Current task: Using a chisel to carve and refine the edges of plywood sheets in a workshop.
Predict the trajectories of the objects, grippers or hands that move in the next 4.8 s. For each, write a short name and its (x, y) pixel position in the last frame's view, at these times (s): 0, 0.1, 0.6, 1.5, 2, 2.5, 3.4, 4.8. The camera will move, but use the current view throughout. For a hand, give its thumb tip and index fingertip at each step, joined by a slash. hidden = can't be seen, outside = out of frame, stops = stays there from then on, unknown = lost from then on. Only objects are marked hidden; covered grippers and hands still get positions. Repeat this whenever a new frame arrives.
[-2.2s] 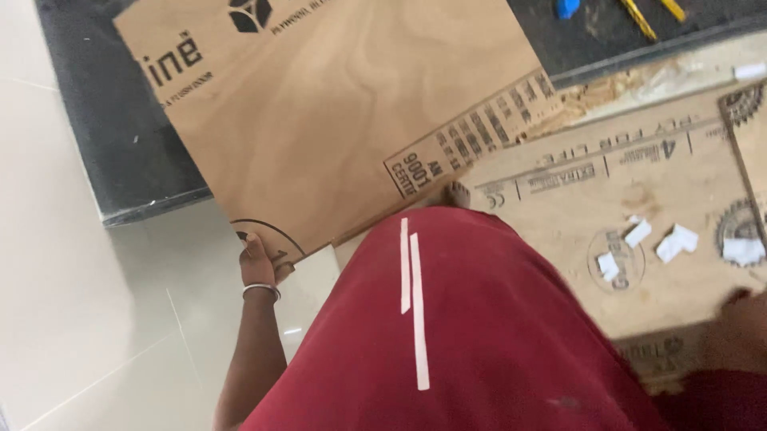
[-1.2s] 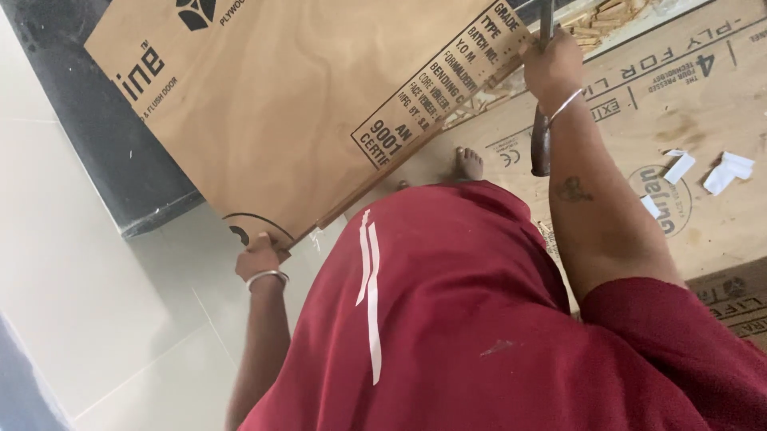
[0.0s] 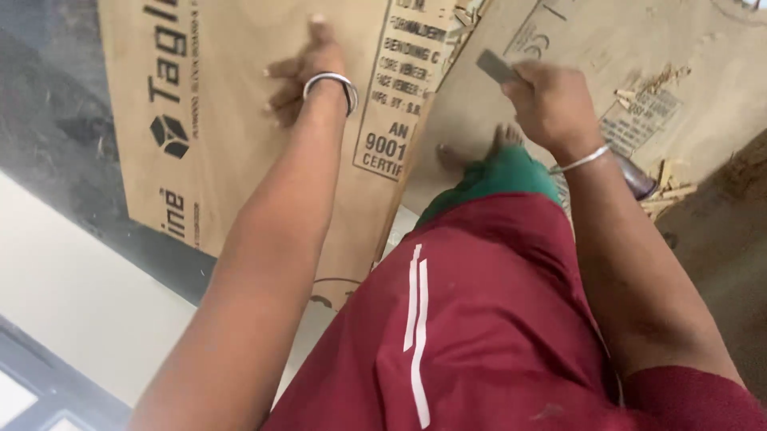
Tagline plywood sheet: (270, 96) (268, 89) (292, 91) (306, 86) (306, 91) (298, 96) (295, 87) (298, 79)
yellow chisel with brown wooden handle: (569, 126) (568, 103) (544, 117) (572, 143) (568, 152) (585, 121) (562, 156) (592, 144)
left hand: (322, 18)/(279, 71) (311, 14)/(272, 71) (324, 17)/(274, 53) (333, 9)/(282, 46) (329, 7)/(280, 46) (329, 9)/(277, 47) (331, 4)/(276, 41) outside/(277, 29)
right hand: (509, 84)/(517, 82) (510, 65)/(512, 57) (507, 82)/(491, 48) (516, 123)/(488, 87) (513, 111)/(486, 73) (527, 85)/(500, 44) (511, 128)/(481, 89) (524, 109)/(495, 71)

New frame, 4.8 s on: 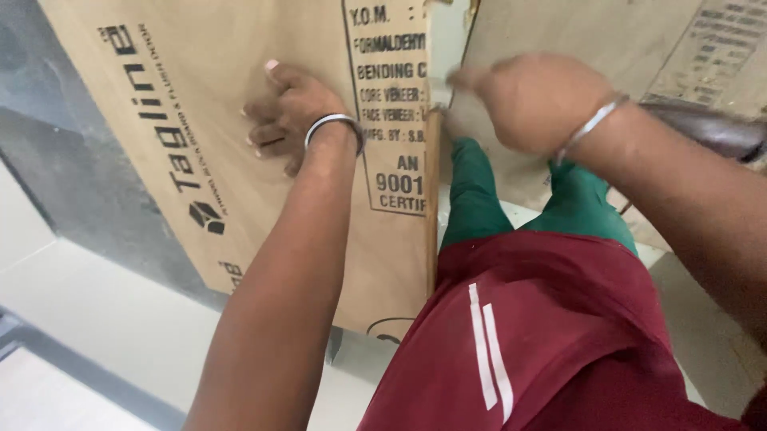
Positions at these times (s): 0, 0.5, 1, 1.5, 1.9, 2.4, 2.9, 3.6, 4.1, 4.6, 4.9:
yellow chisel with brown wooden handle: (611, 110) (596, 113) (582, 116) (568, 119) (578, 86) (591, 86) (598, 93) (600, 105) (580, 143) (587, 71) (586, 76)

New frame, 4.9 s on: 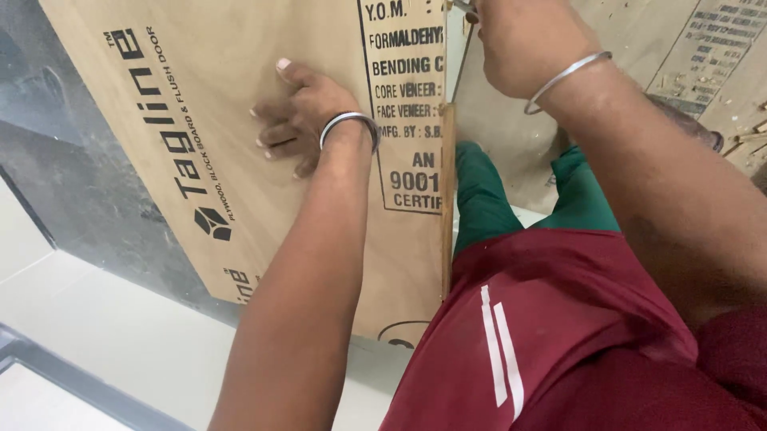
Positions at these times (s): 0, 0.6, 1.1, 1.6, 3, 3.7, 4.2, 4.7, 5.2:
Tagline plywood sheet: (285, 150) (282, 155) (284, 148) (280, 150) (279, 150) (278, 153) (248, 171) (167, 277) (65, 294)
yellow chisel with brown wooden handle: (593, 78) (582, 123) (586, 87) (595, 97) (605, 99) (558, 43) (566, 191) (572, 306) (577, 392)
left hand: (280, 65)/(253, 115) (281, 67)/(251, 117) (283, 63)/(254, 111) (282, 66)/(250, 114) (282, 62)/(252, 109) (276, 63)/(247, 109) (337, 82)/(283, 72) (388, 340)/(379, 309) (267, 400)/(220, 365)
right hand: (492, 32)/(484, 22) (485, 86)/(469, 74) (486, 57)/(473, 44) (494, 74)/(474, 51) (485, 90)/(462, 75) (467, 94)/(461, 96) (716, 213)/(718, 218) (660, 346)/(643, 359) (589, 310)/(560, 340)

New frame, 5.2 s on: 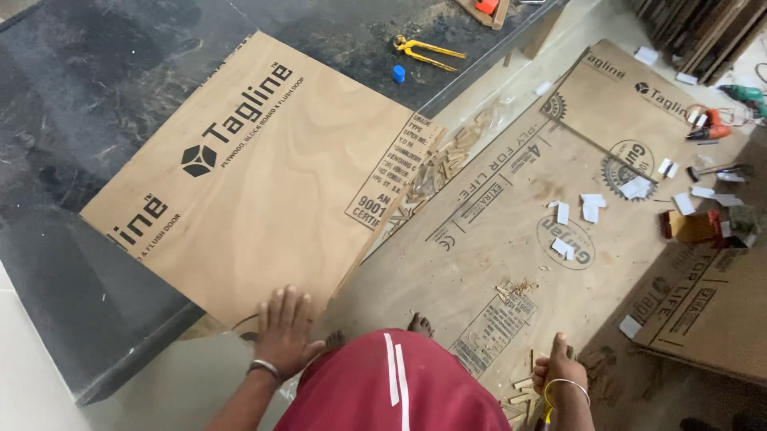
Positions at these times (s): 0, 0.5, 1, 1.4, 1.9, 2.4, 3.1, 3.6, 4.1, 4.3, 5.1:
Tagline plywood sheet: (266, 186) (333, 152) (333, 189) (345, 189) (352, 195) (343, 206) (343, 206) (354, 200) (358, 197) (364, 194) (369, 192)
yellow chisel with brown wooden handle: (548, 405) (521, 430) (520, 385) (520, 339) (467, 304) (432, 311) (434, 317) (442, 320) (444, 319) (448, 297) (445, 286)
left hand: (320, 342)/(303, 295) (373, 289)/(362, 252) (387, 269)/(378, 245) (394, 247)/(392, 220) (411, 253)/(409, 222) (414, 255)/(409, 226) (410, 256)/(410, 229) (319, 194)/(304, 174) (323, 194)/(309, 172) (322, 203)/(306, 179) (322, 200)/(306, 179)
right hand: (560, 336)/(539, 363) (535, 380)/(529, 393) unknown

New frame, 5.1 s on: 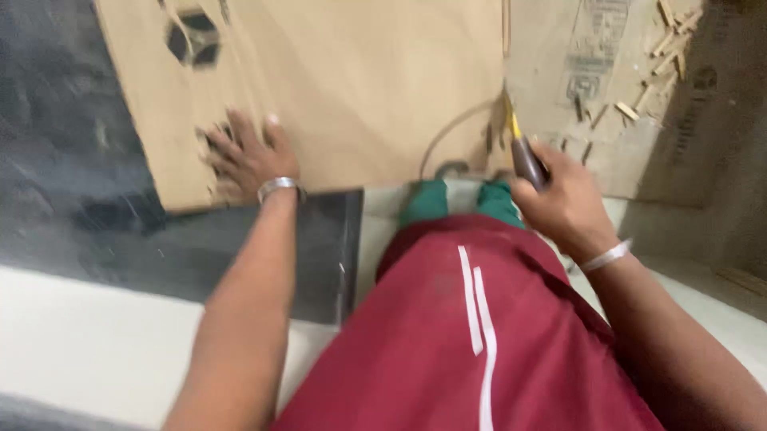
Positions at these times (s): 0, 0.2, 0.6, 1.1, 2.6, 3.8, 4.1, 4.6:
Tagline plywood sheet: (318, 54) (302, 31) (285, 7) outside outside outside outside outside
yellow chisel with brown wooden handle: (515, 129) (533, 145) (731, 70) outside outside outside outside outside
left hand: (267, 116)/(223, 102) (263, 113)/(216, 100) (253, 90)/(211, 92) outside outside outside outside outside
right hand: (516, 180)/(518, 151) (550, 224)/(562, 172) (691, 177)/(696, 118) outside outside (542, 1)/outside outside outside

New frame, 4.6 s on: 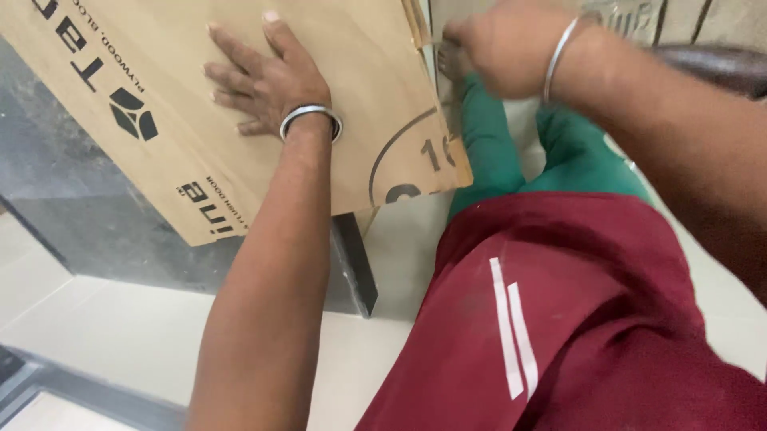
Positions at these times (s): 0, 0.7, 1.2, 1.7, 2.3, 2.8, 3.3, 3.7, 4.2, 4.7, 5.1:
Tagline plywood sheet: (240, 69) (235, 60) (227, 63) (234, 74) (234, 69) (228, 64) (238, 71) (242, 83) (234, 90) (232, 86) (235, 92)
yellow chisel with brown wooden handle: (617, 60) (610, 74) (610, 103) (587, 109) (593, 85) (601, 133) (620, 138) (590, 111) (593, 138) (587, 184) (578, 126)
left hand: (272, 18)/(209, 28) (274, 27)/(211, 38) (272, 29)/(207, 37) (276, 34)/(213, 41) (274, 31)/(212, 38) (274, 36)/(212, 41) (284, 33)/(219, 38) (286, 37)/(219, 36) (283, 44)/(218, 43) stops
right hand: (482, 58)/(458, 44) (488, 66)/(454, 44) (491, 115)/(460, 97) (489, 106)/(452, 87) (481, 81)/(450, 60) (497, 146)/(475, 137) (502, 142)/(473, 125) (490, 115)/(455, 87) (493, 145)/(459, 118) (488, 178)/(455, 153) (483, 111)/(444, 83)

